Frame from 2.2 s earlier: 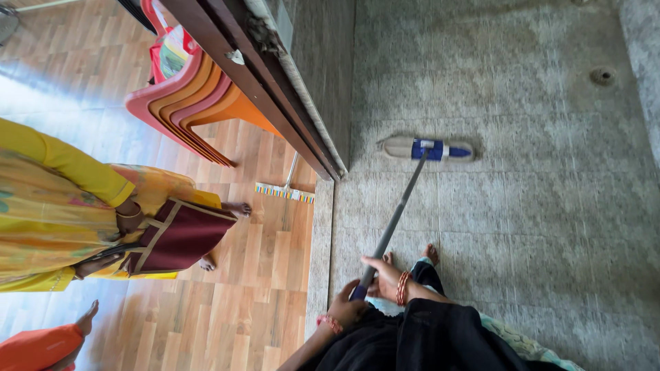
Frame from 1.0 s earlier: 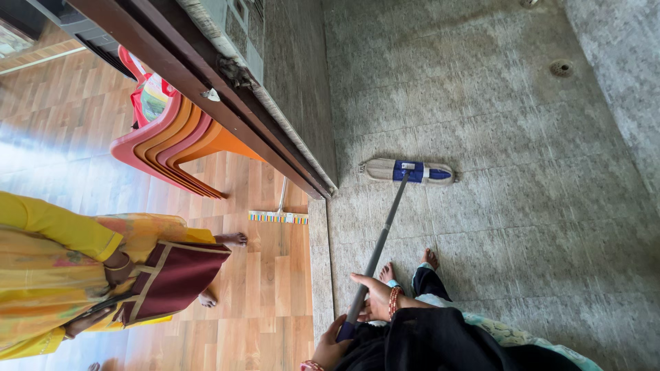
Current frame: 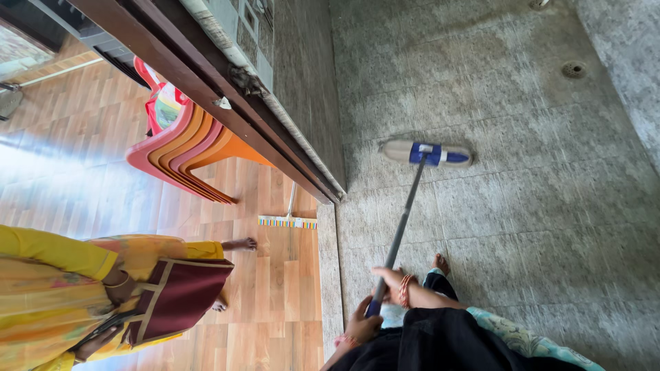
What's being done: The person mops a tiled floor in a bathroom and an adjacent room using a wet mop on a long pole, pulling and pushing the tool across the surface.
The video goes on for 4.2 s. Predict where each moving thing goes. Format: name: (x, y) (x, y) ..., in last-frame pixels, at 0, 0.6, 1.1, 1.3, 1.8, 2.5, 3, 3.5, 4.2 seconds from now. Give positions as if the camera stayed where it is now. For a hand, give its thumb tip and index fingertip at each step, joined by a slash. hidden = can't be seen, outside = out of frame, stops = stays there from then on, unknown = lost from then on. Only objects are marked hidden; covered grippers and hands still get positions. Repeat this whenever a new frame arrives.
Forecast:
blue flat mop with long grey pole: (408, 207) (415, 181) (419, 179) (408, 212) (418, 216) (415, 225) (430, 207) (451, 167) (473, 213)
left hand: (383, 317)/(373, 294) (392, 279)/(384, 260) (399, 277)/(389, 259) (372, 326)/(365, 300) (390, 320)/(381, 297) (381, 334)/(373, 306) (389, 310)/(383, 286) (443, 246)/(438, 234) (505, 327)/(509, 307)
right hand: (370, 269)/(374, 284) (386, 247)/(385, 253) (389, 246)/(390, 257) (365, 283)/(369, 296) (384, 280)/(389, 292) (392, 300)/(380, 286) (393, 286)/(383, 272) (433, 241)/(428, 252) (481, 302)/(469, 293)

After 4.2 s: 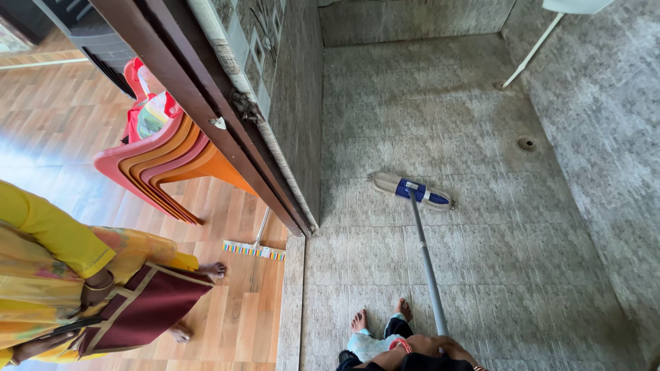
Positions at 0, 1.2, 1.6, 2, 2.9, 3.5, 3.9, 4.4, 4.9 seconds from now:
blue flat mop with long grey pole: (423, 244) (391, 214) (379, 176) (362, 169) (372, 165) (396, 201) (393, 196) (368, 156) (391, 189)
left hand: (447, 358)/(452, 339) (448, 323)/(459, 316) (434, 290)/(443, 259) (405, 273)/(407, 246) (424, 270)/(431, 239) (449, 322)/(454, 290) (464, 298)/(471, 281) (417, 241)/(408, 214) (441, 297)/(446, 270)
right hand: (425, 332)/(415, 323) (420, 277)/(417, 288) (417, 255)/(415, 266) (386, 244)/(385, 255) (404, 236)/(401, 248) (426, 273)/(421, 287) (457, 270)/(450, 284) (401, 212)/(396, 226) (416, 267)/(410, 279)

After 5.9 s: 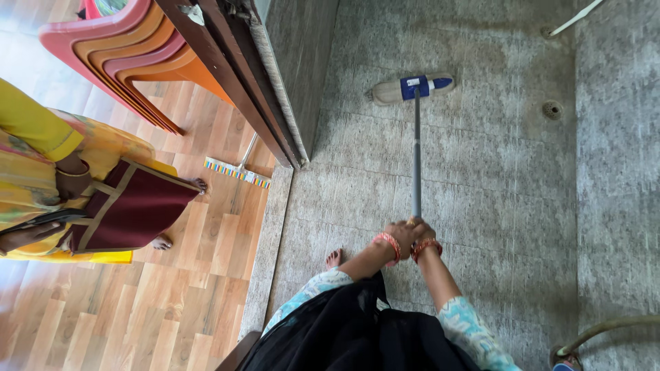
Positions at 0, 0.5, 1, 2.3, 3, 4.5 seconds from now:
blue flat mop with long grey pole: (417, 142) (418, 203) (414, 148) (422, 189) (386, 250) (398, 243)
left hand: (406, 254)/(421, 226) (437, 324)/(455, 312) (420, 252)/(423, 227) (371, 271)/(370, 251) (309, 344)/(313, 315) (319, 335)/(324, 307)
right hand: (407, 222)/(399, 227) (427, 290)/(417, 293) (410, 223)/(402, 224) (386, 261)/(383, 255) (322, 319)/(321, 311) (331, 308)/(325, 303)

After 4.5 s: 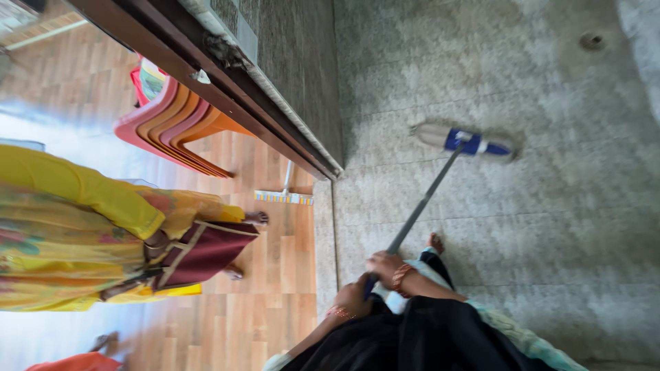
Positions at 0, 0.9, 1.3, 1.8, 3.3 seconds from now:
blue flat mop with long grey pole: (428, 196) (427, 191) (442, 197) (484, 152) (466, 190)
left hand: (370, 299)/(369, 274) (376, 287)/(373, 259) (383, 295)/(382, 266) (436, 235)/(429, 216) (409, 267)/(405, 246)
right hand: (378, 274)/(371, 270) (382, 256)/(381, 248) (391, 265)/(388, 257) (438, 237)/(439, 216) (424, 231)/(418, 234)

